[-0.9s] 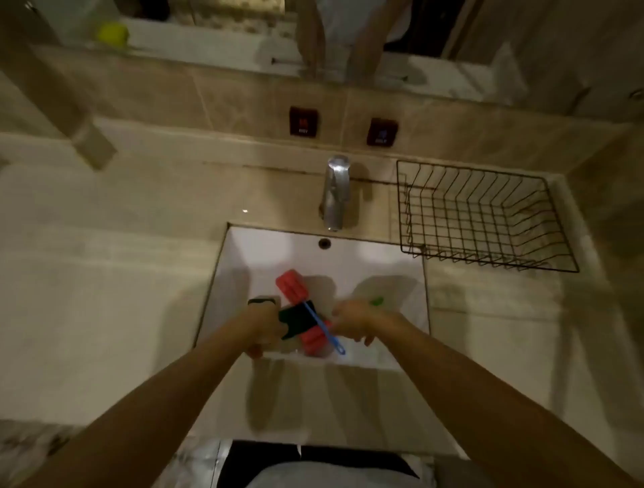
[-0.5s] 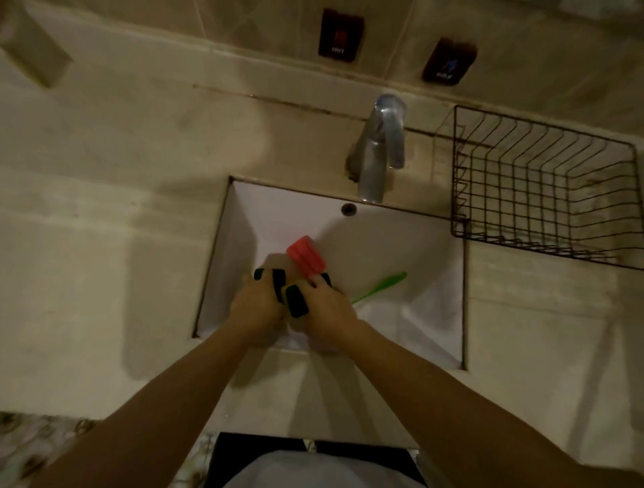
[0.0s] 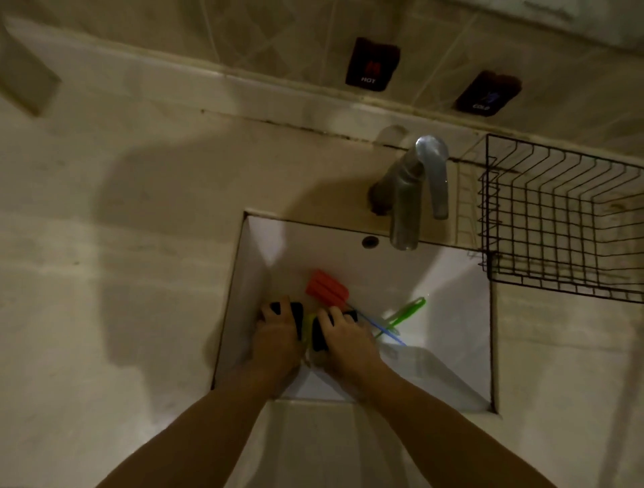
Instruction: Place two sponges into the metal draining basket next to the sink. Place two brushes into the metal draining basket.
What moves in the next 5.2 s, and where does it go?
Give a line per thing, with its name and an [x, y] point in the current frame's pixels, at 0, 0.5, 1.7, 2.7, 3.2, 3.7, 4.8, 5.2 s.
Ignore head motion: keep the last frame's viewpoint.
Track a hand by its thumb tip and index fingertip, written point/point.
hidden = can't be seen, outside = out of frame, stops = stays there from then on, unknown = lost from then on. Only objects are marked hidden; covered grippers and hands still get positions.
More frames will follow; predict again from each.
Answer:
green and yellow sponge: [287, 317] [368, 305] [524, 231] [513, 185] [529, 186] stops
green and yellow sponge: [326, 330] [424, 307] [518, 188] [518, 201] [517, 207] stops
red sponge brush with blue handle: [348, 305] [348, 305] [348, 305] [348, 305] [348, 305] [350, 303] [492, 286] [559, 245]
red sponge brush with green handle: [381, 331] [381, 331] [381, 331] [381, 331] [381, 331] [368, 329] [433, 314] [487, 297]
left hand: [300, 328]/[287, 297] [369, 323]/[361, 290] [505, 257]/[528, 227] [490, 225]/[486, 194] [424, 283]/[423, 277] [402, 318]/[409, 319] [477, 319]/[488, 316] [528, 307]/[536, 305]
right hand: [323, 354]/[323, 318] [411, 323]/[414, 279] [522, 198]/[516, 181] [521, 204]/[525, 166] [546, 255]/[539, 251] [395, 306]/[383, 289] [551, 303]/[547, 293] [607, 266]/[599, 261]

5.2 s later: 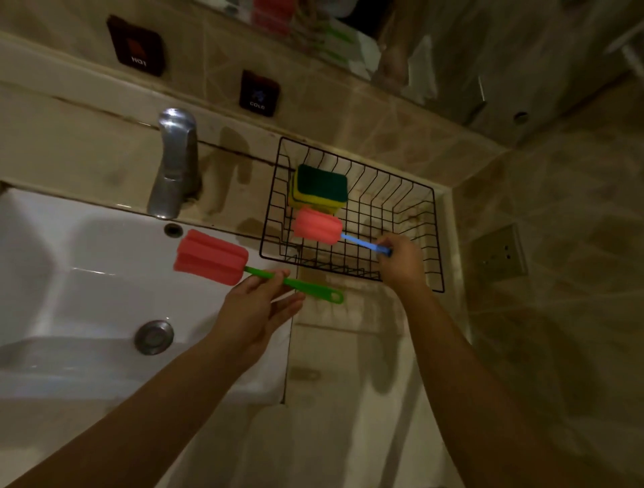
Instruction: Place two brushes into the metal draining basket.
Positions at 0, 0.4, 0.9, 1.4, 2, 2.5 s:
red sponge brush with blue handle: [342, 235] [332, 229] stops
red sponge brush with green handle: [249, 270] [254, 260] [251, 257] [285, 251] [326, 253] [330, 253]
left hand: [278, 276]/[289, 275] [282, 269]/[292, 269] [280, 263]/[290, 263] [306, 261]/[318, 261] [279, 283]/[286, 282] [262, 285]/[272, 284]
right hand: [381, 255]/[373, 249] [370, 245]/[363, 239] [340, 221]/[344, 213] [316, 264]/[307, 257] [354, 250]/[347, 243] [347, 289]/[345, 279]

